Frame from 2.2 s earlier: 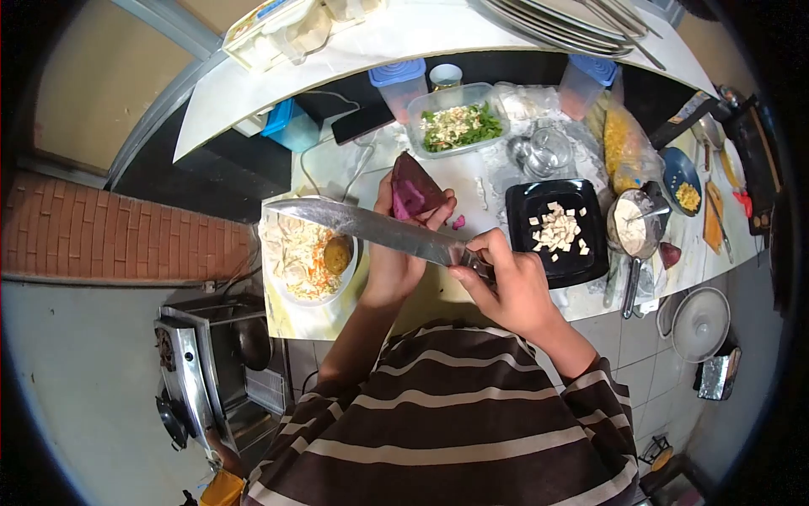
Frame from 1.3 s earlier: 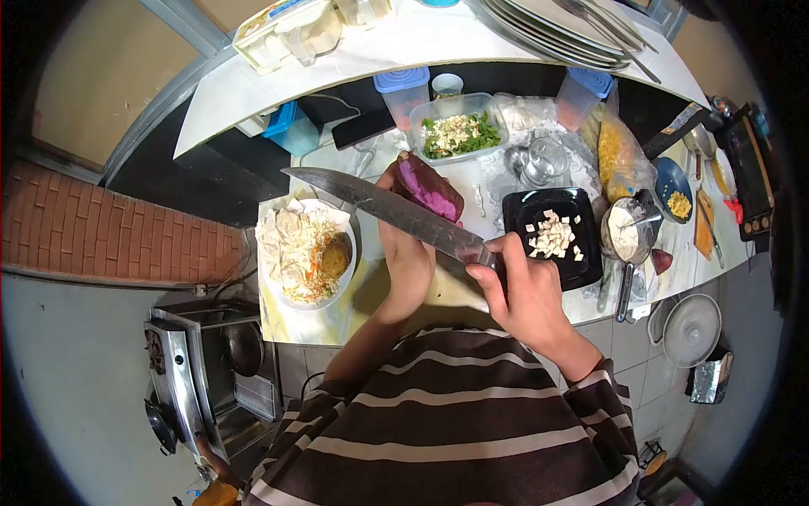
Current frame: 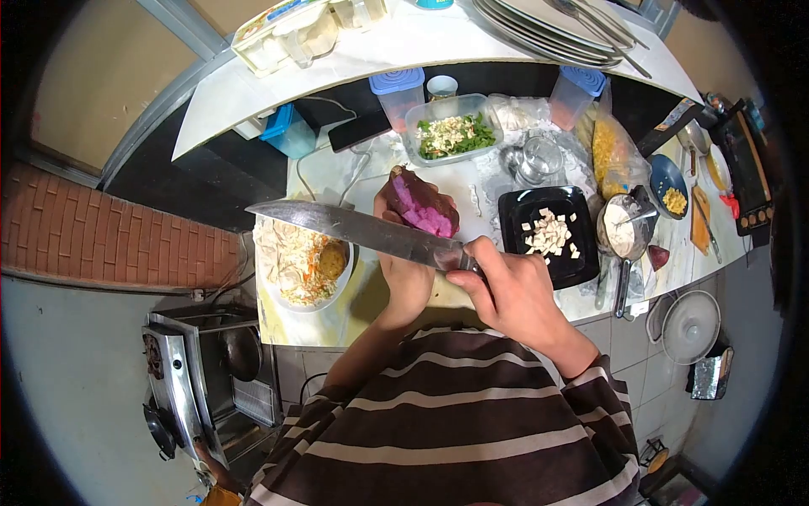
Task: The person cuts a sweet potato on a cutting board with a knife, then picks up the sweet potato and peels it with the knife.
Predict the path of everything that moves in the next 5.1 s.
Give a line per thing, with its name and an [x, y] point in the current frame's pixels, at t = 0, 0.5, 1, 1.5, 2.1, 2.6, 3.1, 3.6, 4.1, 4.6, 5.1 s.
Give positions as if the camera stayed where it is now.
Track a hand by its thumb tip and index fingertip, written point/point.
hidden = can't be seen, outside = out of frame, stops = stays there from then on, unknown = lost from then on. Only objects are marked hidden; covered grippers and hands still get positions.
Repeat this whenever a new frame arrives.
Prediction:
purple sweet potato: [420, 205] [426, 211] [428, 218] [434, 226] [424, 214] [434, 220] [437, 232] [434, 229] [413, 221] [407, 207] [403, 209]
large kitchen knife: [377, 235] [373, 245] [373, 257] [399, 191] [392, 246] [389, 246] [398, 211] [399, 167] [411, 160] [414, 193] [391, 229]
left hand: [415, 215]/[410, 183] [387, 216]/[424, 194] [392, 211]/[439, 199] [399, 212]/[427, 191] [392, 212]/[425, 199] [404, 224]/[432, 212] [404, 223]/[429, 213] [410, 214]/[436, 205] [391, 215]/[404, 211] [388, 200]/[415, 196] [375, 213]/[407, 201]
right hand: [453, 277]/[476, 259] [452, 282]/[472, 260] [446, 285]/[465, 264] [468, 238]/[492, 221] [464, 276]/[482, 253] [460, 276]/[483, 257] [472, 248]/[488, 230] [440, 240]/[473, 199] [436, 213]/[442, 190] [460, 237]/[472, 226] [454, 276]/[466, 259]

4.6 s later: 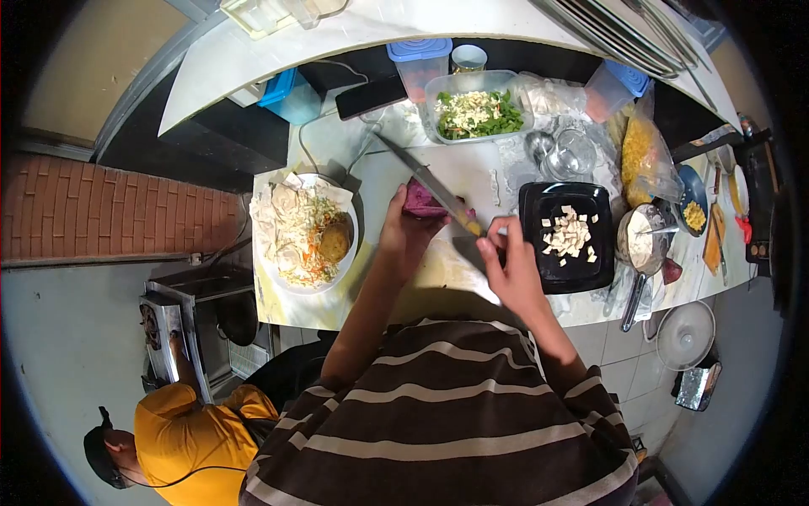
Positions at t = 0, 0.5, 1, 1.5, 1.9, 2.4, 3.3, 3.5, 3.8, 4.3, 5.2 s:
purple sweet potato: [423, 197] [421, 208] [422, 208] [423, 204] [427, 206] [427, 211] [431, 223] [434, 226] [434, 233] [436, 242] [439, 258]
large kitchen knife: [434, 185] [407, 233] [402, 234] [405, 231] [401, 242] [402, 241] [388, 261] [389, 265] [381, 278] [377, 290] [385, 316]
left hand: [403, 189]/[433, 185] [388, 211]/[427, 198] [395, 219]/[423, 199] [396, 215]/[425, 195] [398, 218]/[428, 197] [401, 223]/[424, 199] [398, 230]/[428, 205] [395, 228]/[432, 207] [395, 230]/[434, 216] [400, 240]/[438, 220] [397, 245]/[442, 233]
right hand: [482, 241]/[497, 231] [474, 294]/[489, 276] [472, 297]/[488, 276] [472, 292]/[490, 271] [476, 299]/[494, 276] [475, 299]/[492, 278] [472, 307]/[489, 279] [470, 310]/[487, 281] [466, 319]/[484, 290] [462, 328]/[477, 295] [465, 345]/[489, 310]

